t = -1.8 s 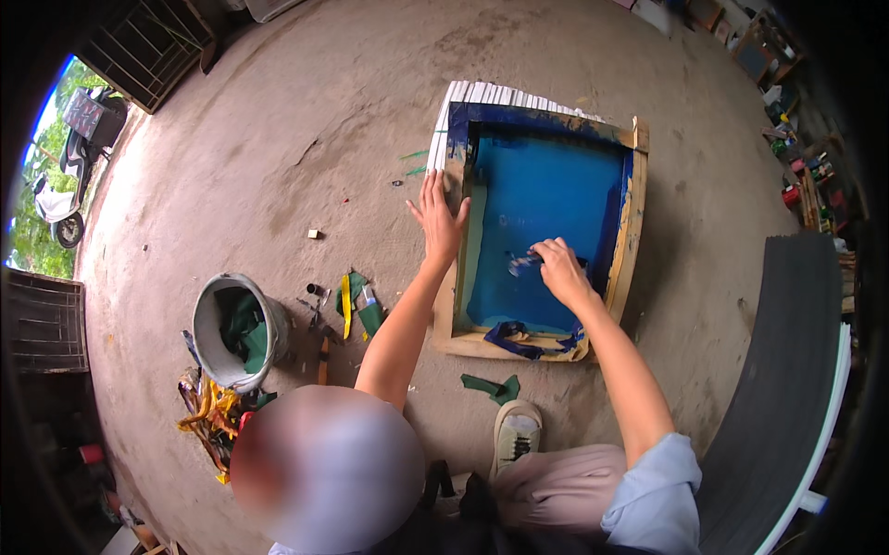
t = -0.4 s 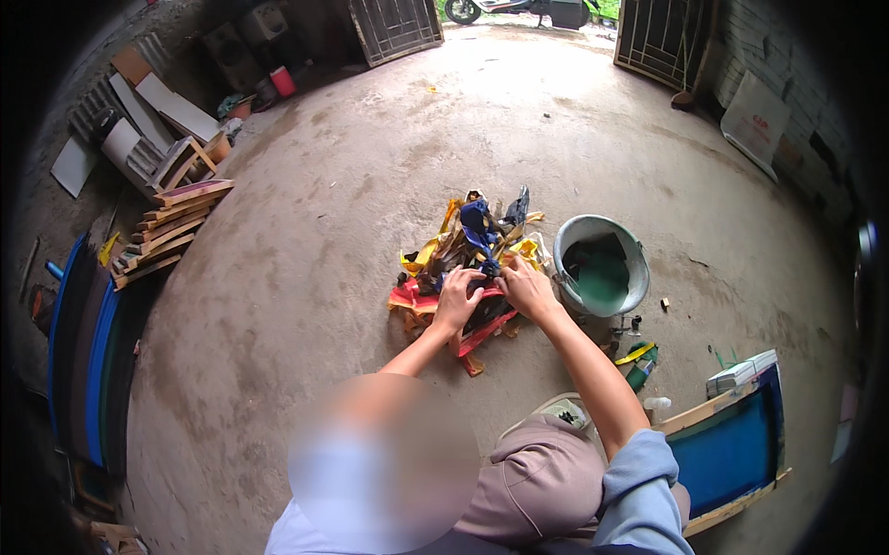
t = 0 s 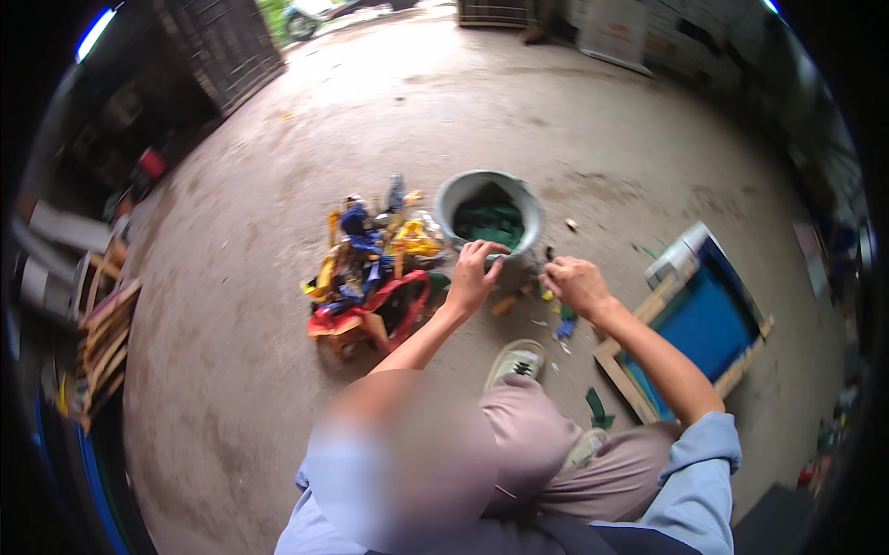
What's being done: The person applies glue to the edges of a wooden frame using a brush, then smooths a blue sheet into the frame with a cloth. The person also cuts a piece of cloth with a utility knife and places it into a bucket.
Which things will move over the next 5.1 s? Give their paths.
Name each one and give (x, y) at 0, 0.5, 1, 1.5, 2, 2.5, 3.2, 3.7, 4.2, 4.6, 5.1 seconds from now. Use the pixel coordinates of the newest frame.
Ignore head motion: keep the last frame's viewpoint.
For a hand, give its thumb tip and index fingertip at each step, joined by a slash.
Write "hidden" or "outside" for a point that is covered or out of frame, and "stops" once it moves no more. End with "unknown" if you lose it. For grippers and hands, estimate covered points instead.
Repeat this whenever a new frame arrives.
blue-stained tan tape strip: hidden hidden (699, 281) (698, 285) (714, 336) (705, 299) (709, 319) (702, 309) (704, 293) (704, 295) (708, 310)
left hand: (501, 261)/(504, 251) (651, 321)/(655, 318) (695, 269)/(703, 236) (693, 269)/(701, 236) (692, 269)/(702, 237) (699, 268)/(703, 237) (694, 269)/(700, 240) (694, 263)/(700, 237) (693, 268)/(700, 235) (699, 273)/(699, 236) (691, 270)/(698, 235)
right hand: (544, 280)/(552, 278) (682, 341)/(684, 347) (695, 271)/(702, 283) (705, 283)/(704, 293) (719, 347)/(715, 357) (701, 277)/(714, 275) (724, 290)/(727, 294) (732, 346)/(717, 354) (719, 283)/(714, 290) (699, 280)/(712, 302) (708, 308)/(703, 319)

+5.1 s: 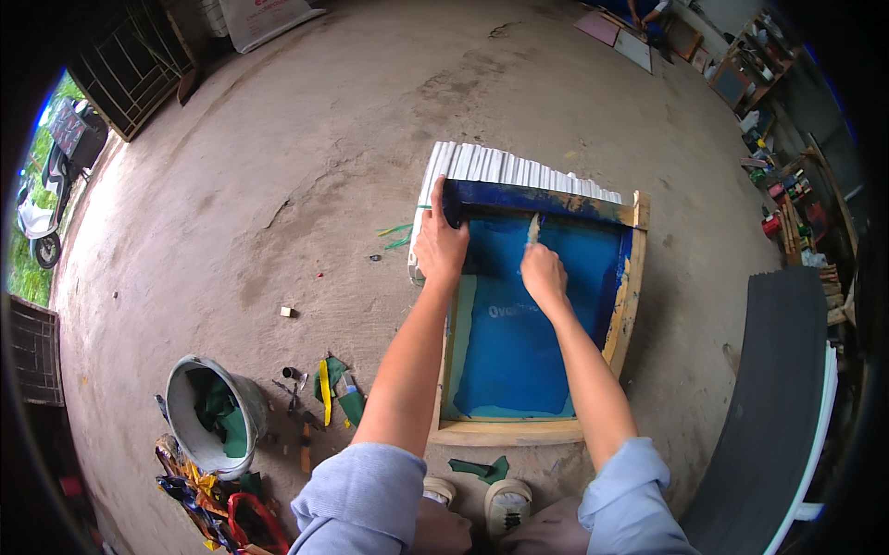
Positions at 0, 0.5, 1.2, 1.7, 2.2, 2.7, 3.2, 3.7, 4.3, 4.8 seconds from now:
wooden frame with blue mesh screen: (531, 314) (531, 314) (534, 325) (579, 341) (594, 438) (589, 380) (594, 351) (586, 349) (573, 346) (583, 348)
blue-stained tan tape strip: (533, 236) (584, 283) (585, 251) (633, 277) (646, 322) (653, 303) (601, 375) (661, 335) (652, 290) (682, 314)
left hand: (463, 222)/(435, 175) (463, 222)/(445, 175) (468, 224)/(450, 177) (499, 199)/(475, 136) (499, 279)/(432, 199) (633, 290)/(657, 235) (637, 254)/(651, 210) (637, 245)/(650, 206) (629, 254)/(639, 212) (636, 257)/(654, 215)
right hand: (529, 244)/(533, 257) (589, 324)/(592, 334) (585, 241)/(587, 251) (652, 239)/(649, 250) (672, 305)/(664, 313) (670, 311)/(664, 304) (598, 404)/(605, 387) (671, 351)/(673, 338) (678, 263)/(662, 261) (692, 330)/(683, 335)

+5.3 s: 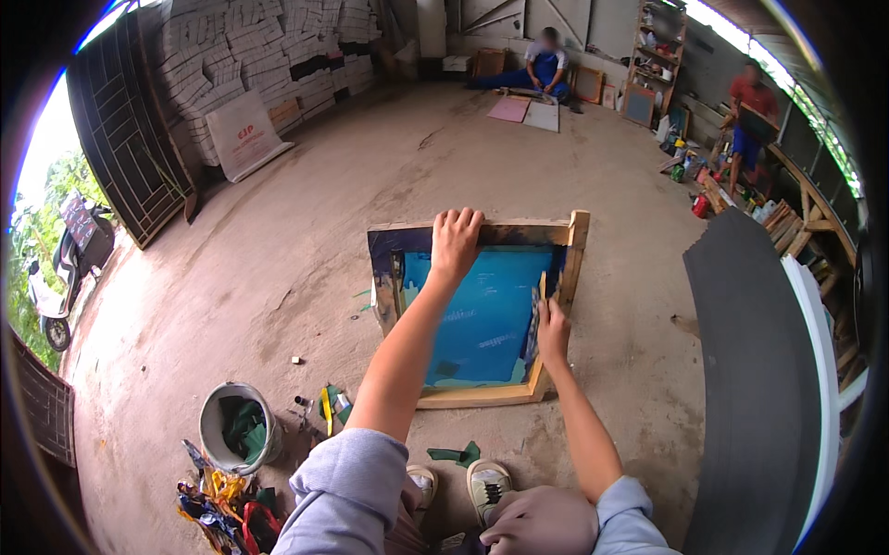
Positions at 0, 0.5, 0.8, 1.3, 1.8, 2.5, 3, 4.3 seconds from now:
blue-stained tan tape strip: (538, 305) (508, 276) (502, 287) (457, 290) (228, 429) (229, 537) (286, 525) (233, 521)
left hand: (479, 243)/(478, 221) (461, 228)/(465, 205) (460, 235)/(462, 216) (453, 280)/(456, 276) (226, 429)/(231, 421) (224, 548)/(214, 544) (296, 533)/(279, 531) (234, 531)/(223, 529)
right hand: (542, 301)/(542, 310) (511, 274)/(513, 278) (505, 281)/(506, 285) (456, 292)/(479, 273) (241, 447)/(227, 412) (245, 528)/(240, 522) (288, 519)/(283, 513) (265, 513)/(249, 506)

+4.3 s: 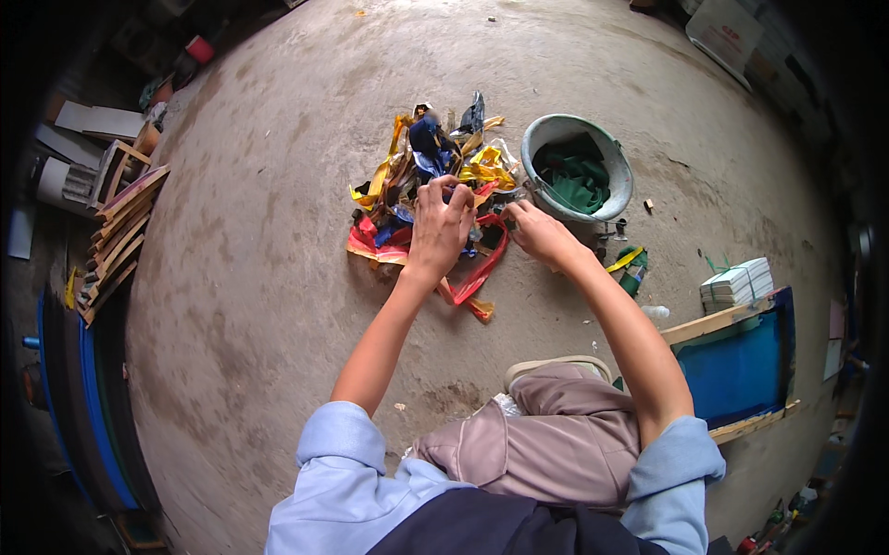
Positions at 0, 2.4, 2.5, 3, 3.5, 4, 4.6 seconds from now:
left hand: (471, 211)/(468, 198) (662, 416)/(668, 414) (666, 426)/(673, 424) (658, 447)/(665, 436) (668, 434)/(670, 429) (663, 436)/(675, 426) (704, 402)/(701, 395)
right hand: (510, 238)/(504, 214) (668, 450)/(675, 442) (669, 450)/(676, 442) (660, 451)/(668, 453) (662, 446)/(671, 451) stops

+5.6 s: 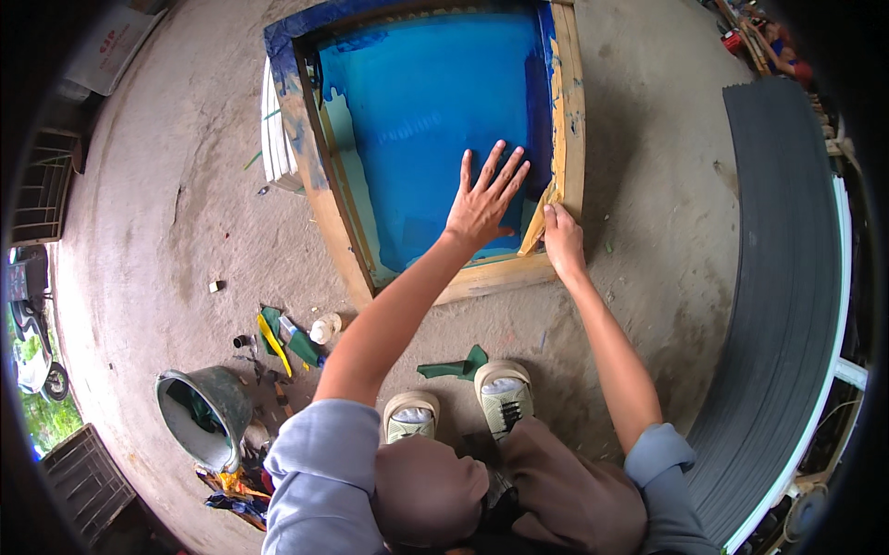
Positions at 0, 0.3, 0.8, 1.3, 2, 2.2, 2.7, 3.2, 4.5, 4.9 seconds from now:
wooden frame with blue mesh screen: (433, 146) (433, 146) (433, 146) (437, 139) (485, 390) (487, 386) (449, 242) (460, 262) (454, 276) (451, 259)
long yellow-brown tape strip: (547, 205) (554, 195) (558, 191) (567, 195) (629, 318) (621, 301) (623, 274) (682, 507) (624, 218) (659, 249)
left hand: (514, 234)/(530, 165) (506, 235)/(525, 163) (440, 119)/(445, 68) (343, 29)/outside (478, 97)/outside (495, 96)/(348, 24) (425, 18)/outside (446, 22)/(337, 4) (453, 16)/outside (447, 19)/(332, 10)
right hand: (546, 204)/(543, 213) (560, 200)/(555, 209) (553, 190)/(556, 189) (548, 195)/(549, 200) (614, 283)/(614, 273) (595, 262)/(600, 253) (581, 244)/(567, 250) (630, 378)/(603, 377) (585, 160)/(568, 188) (631, 178)/(599, 199)

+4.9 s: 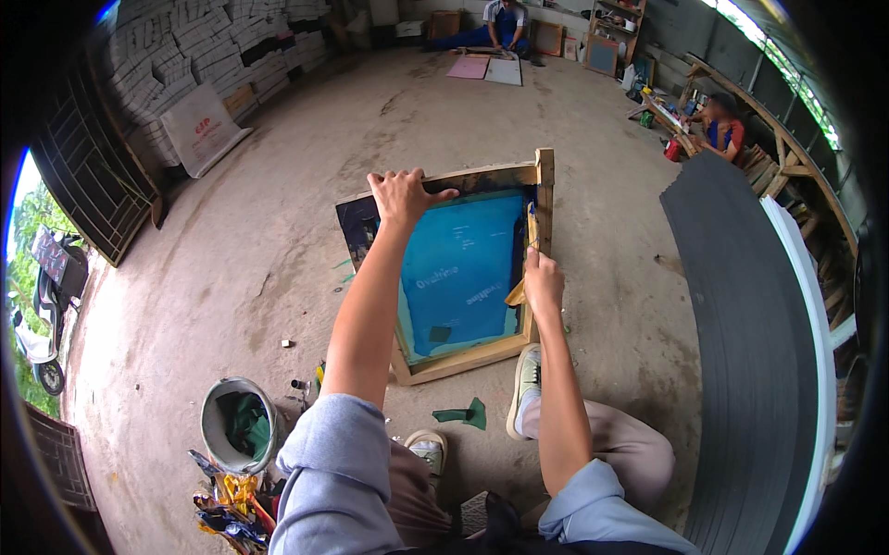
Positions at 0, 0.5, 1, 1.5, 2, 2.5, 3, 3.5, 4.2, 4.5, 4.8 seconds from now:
long yellow-brown tape strip: (531, 257) (508, 287) (530, 279) (503, 243) (492, 219) (491, 241) (484, 233) (503, 286) (515, 306) (485, 238) (490, 238)
left hand: (456, 196)/(415, 187) (439, 193)/(397, 185) (405, 210)/(396, 190) (416, 219)/(411, 197) (421, 221)/(411, 196) (411, 220)/(410, 203) (421, 226)/(416, 199) (427, 228)/(411, 205) (436, 205)/(402, 192) stops
right hand: (530, 246)/(526, 266) (506, 306)/(499, 326) (532, 310)/(541, 308) (532, 216)/(545, 223) (525, 210)/(527, 217) (532, 218)/(550, 201) (527, 208)/(544, 204) (521, 199)/(526, 199) (516, 258)/(519, 248) (488, 197)/(505, 192) (488, 198)/(492, 207)

